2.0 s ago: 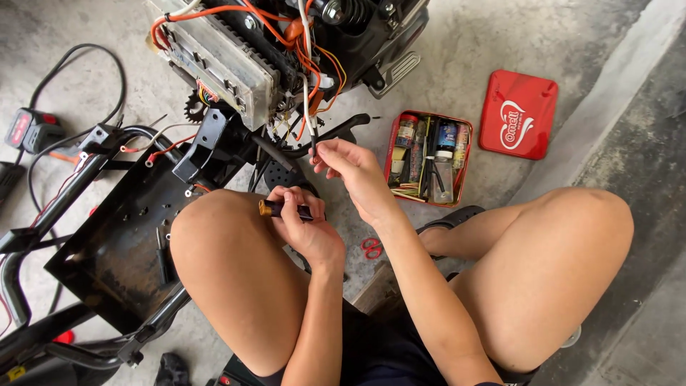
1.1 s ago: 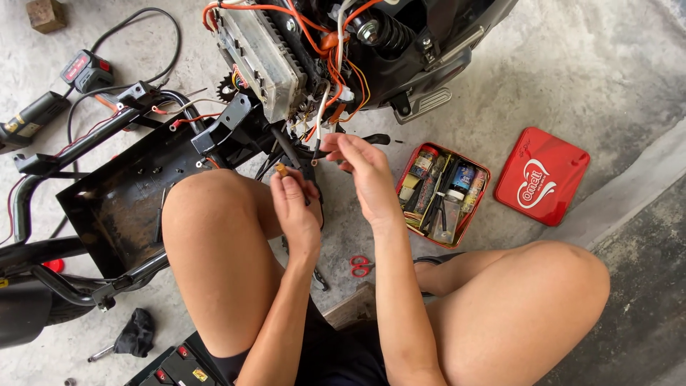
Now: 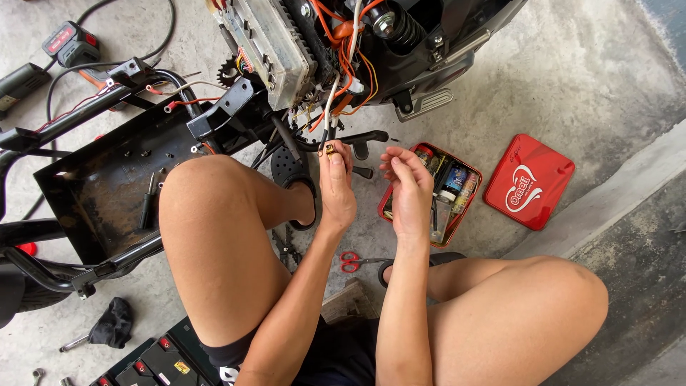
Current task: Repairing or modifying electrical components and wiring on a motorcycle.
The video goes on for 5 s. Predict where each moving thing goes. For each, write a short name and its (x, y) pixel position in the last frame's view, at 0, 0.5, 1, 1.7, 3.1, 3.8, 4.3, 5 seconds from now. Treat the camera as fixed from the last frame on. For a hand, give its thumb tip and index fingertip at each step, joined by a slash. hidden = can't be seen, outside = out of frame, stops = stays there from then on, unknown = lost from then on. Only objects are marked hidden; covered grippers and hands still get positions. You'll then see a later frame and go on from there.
dark lighter with gold top: (330, 153) (331, 142) (306, 183) (289, 142) (198, 284) hidden hidden hidden
white wire with black sleeved tip: (327, 113) (327, 113) (327, 113) (327, 113) (327, 113) (340, 107) (338, 100) hidden
orange wire: (342, 91) (342, 91) (342, 91) (342, 91) (342, 91) (342, 91) (349, 91) (322, 69)
left hand: (336, 153)/(345, 158) (336, 145)/(346, 152) (321, 177)/(304, 170) (300, 150)/(270, 123) (206, 281)/(215, 280) (217, 258)/(214, 265) (264, 100)/(263, 100) (317, 69)/(312, 73)
right hand: (396, 160)/(389, 150) (395, 160)/(389, 150) (390, 161)/(384, 151) (390, 166)/(385, 152) (335, 137)/(321, 132) (349, 110)/(343, 104) (338, 106)/(335, 112) (368, 77)/(368, 69)

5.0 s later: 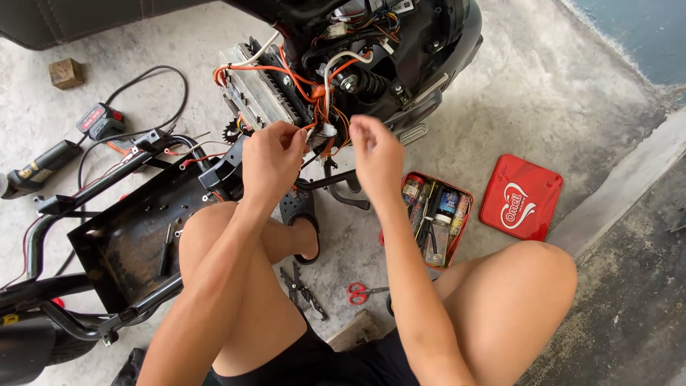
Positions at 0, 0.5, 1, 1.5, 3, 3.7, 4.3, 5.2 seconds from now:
orange wire: (310, 127) (313, 132) (312, 122) (307, 114) (308, 107) (302, 98) (299, 103) (297, 104)
left hand: (303, 129)/(301, 132) (309, 140)/(306, 135) (309, 131)/(305, 126) (298, 115)/(293, 110) (297, 106)/(293, 102) (290, 95)/(286, 94) (285, 99)/(282, 99) (282, 102)/(277, 104)
right hand: (350, 129)/(350, 122) (324, 104)/(331, 103) (327, 103)/(331, 98) (374, 160)/(374, 153) (345, 139)/(345, 103) (341, 148)/(337, 103) (327, 150)/(332, 106) (324, 100)/(327, 101)

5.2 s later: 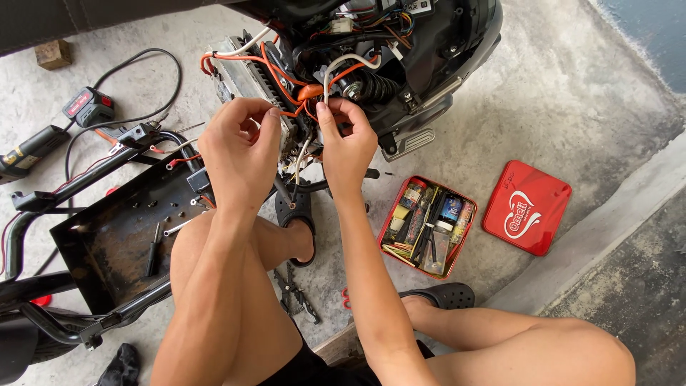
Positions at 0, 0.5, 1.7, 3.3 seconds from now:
right hand: (322, 104)/(326, 104) (333, 109)/(337, 106) (370, 108)/(364, 94) (343, 109)/(344, 98)

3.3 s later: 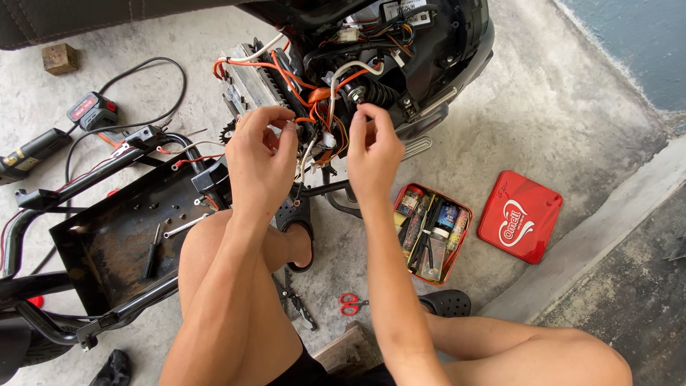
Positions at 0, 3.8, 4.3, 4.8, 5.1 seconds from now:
red and black cutting pliers: hidden (203, 360) (203, 360) (261, 317) (168, 280)
orange wire: (304, 120) hidden hidden (348, 138) (348, 138)
looped white wire: (343, 69) hidden hidden hidden (378, 53)
left hand: (291, 125)/(289, 117) outside/(281, 385) (288, 345)/(281, 347) (290, 311)/(285, 308) (268, 242)/(258, 226)

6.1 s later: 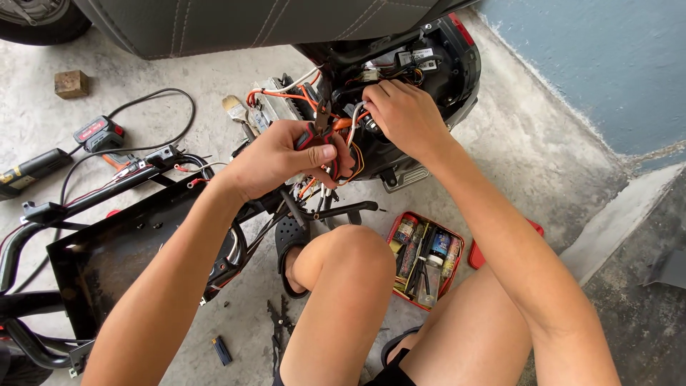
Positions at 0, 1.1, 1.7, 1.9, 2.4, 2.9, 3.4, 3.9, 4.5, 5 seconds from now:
red and black cutting pliers: (319, 131) (346, 202) (413, 292) (423, 306) (446, 329) (445, 334) (450, 322) (425, 252) (333, 110) (289, 99)
looped white wire: (358, 108) (362, 107) (374, 110) (374, 110) (374, 110) (374, 110) (374, 110) (374, 110) (353, 110) (348, 115)
left hand: (337, 149)/(344, 159) (386, 213)/(360, 210) (444, 327)/(422, 293) (445, 331)/(427, 289) (416, 325)/(456, 275) (437, 347)/(462, 297) (436, 353)/(439, 351) (417, 279)/(412, 252) (307, 113)/(292, 91) (309, 110)/(298, 84)
right hand: (365, 105)/(372, 100) (371, 108)/(372, 98) (432, 282)/(427, 244) (434, 296)/(438, 258) (449, 322)/(458, 279) (446, 329)/(460, 285) (446, 312)/(455, 280) (430, 234)/(434, 228) (366, 113)/(366, 97) (357, 102)/(361, 101)

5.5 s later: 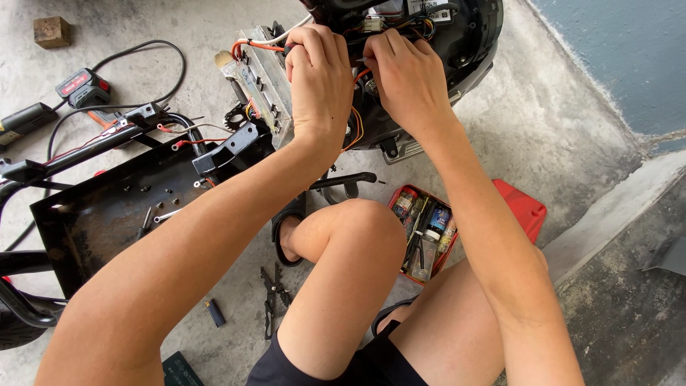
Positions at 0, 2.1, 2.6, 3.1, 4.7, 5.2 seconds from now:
red and black cutting pliers: (290, 50) outside (327, 356) (359, 283) outside outside
left hand: (315, 61)/(305, 33) outside outside/(355, 366) outside outside outside

